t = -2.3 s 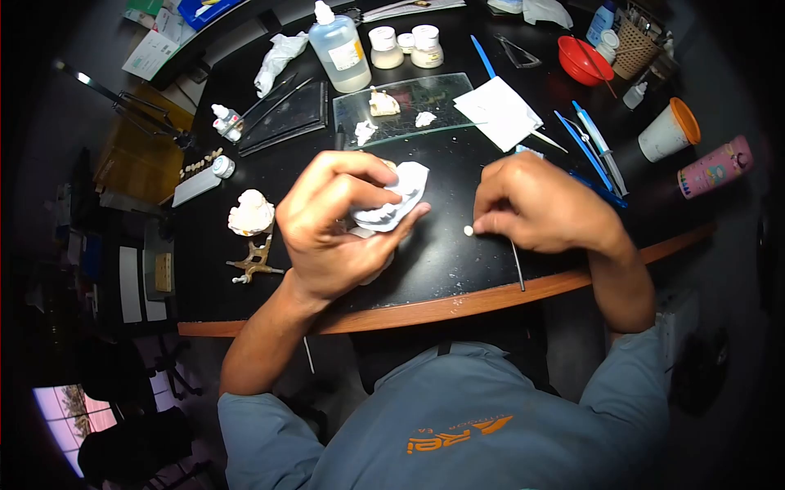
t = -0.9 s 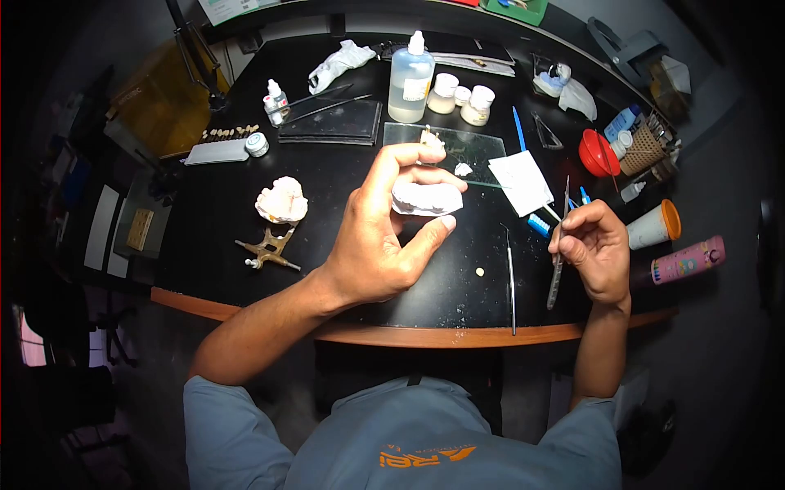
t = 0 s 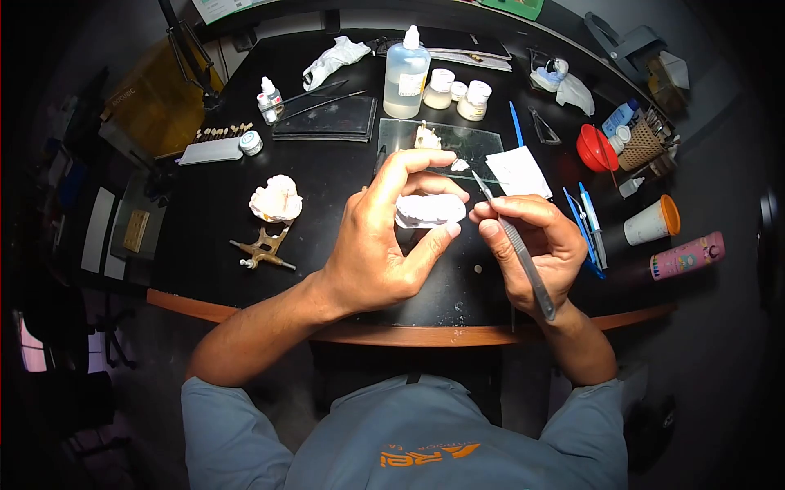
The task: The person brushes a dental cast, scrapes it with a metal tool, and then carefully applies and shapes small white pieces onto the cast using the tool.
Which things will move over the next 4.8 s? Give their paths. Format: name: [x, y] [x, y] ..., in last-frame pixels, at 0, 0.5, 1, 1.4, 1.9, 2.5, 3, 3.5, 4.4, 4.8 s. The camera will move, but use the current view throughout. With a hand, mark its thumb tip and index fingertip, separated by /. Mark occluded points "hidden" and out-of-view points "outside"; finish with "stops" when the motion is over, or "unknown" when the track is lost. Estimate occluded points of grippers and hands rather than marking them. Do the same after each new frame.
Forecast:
white dental cast: [429, 209] [434, 214] [435, 218] [435, 220] stops
flat-handled metal scalpel: [515, 243] [503, 283] [496, 287] stops
left hand: [451, 226]/[446, 154] [450, 229]/[448, 154] [448, 233]/[454, 156] [448, 234]/[455, 160] [449, 235]/[451, 165] [451, 238]/[453, 168] [449, 233]/[454, 163] [450, 236]/[456, 168] [450, 237]/[446, 155] [451, 241]/[447, 163]
right hand: [481, 228]/[493, 205] [467, 253]/[478, 243] [465, 260]/[472, 252] [466, 262]/[473, 252] [467, 265]/[476, 254] [475, 259]/[481, 256] [470, 258]/[480, 257] [473, 258]/[484, 262] [469, 261]/[477, 254] [471, 262]/[480, 256]

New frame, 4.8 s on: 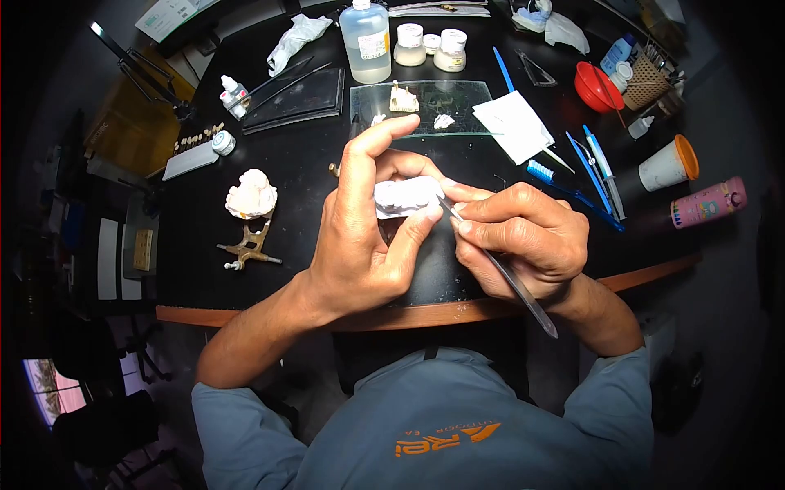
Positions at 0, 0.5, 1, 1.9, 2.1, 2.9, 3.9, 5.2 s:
flat-handled metal scalpel: [495, 262] [506, 261] [495, 267] [508, 259] [507, 259] [515, 251] [521, 241] [521, 242]
left hand: [432, 209]/[407, 122] [432, 207]/[412, 120] [435, 207]/[408, 123] [436, 205]/[399, 107] [431, 207]/[396, 105] [431, 205]/[409, 110] [422, 199]/[402, 105] [420, 198]/[406, 110]

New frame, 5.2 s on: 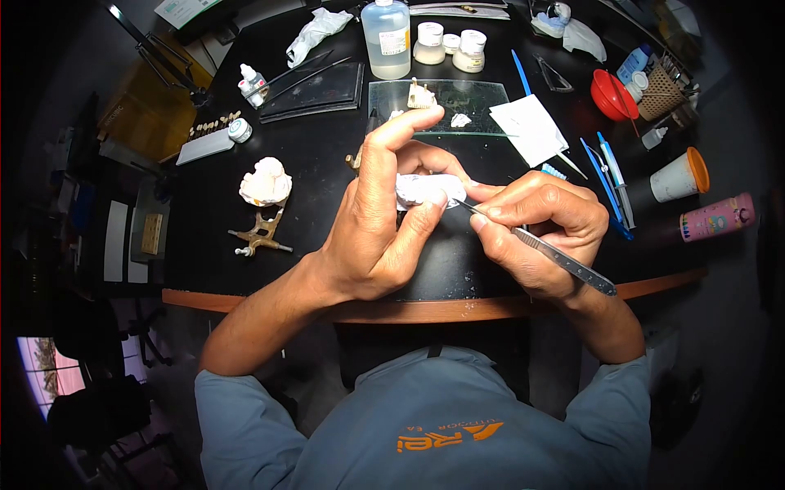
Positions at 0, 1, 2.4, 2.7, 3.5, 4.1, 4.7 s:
left hand: [436, 193]/[426, 105] [437, 193]/[425, 110] [433, 192]/[424, 102] [435, 194]/[423, 101] [429, 197]/[422, 106] [434, 218]/[455, 126] [445, 201]/[436, 110]
right hand: [477, 223]/[488, 217] [479, 225]/[490, 222] [475, 226]/[486, 222] [473, 228]/[485, 224] [474, 229]/[487, 223] [488, 226]/[503, 230] [488, 219]/[499, 218]

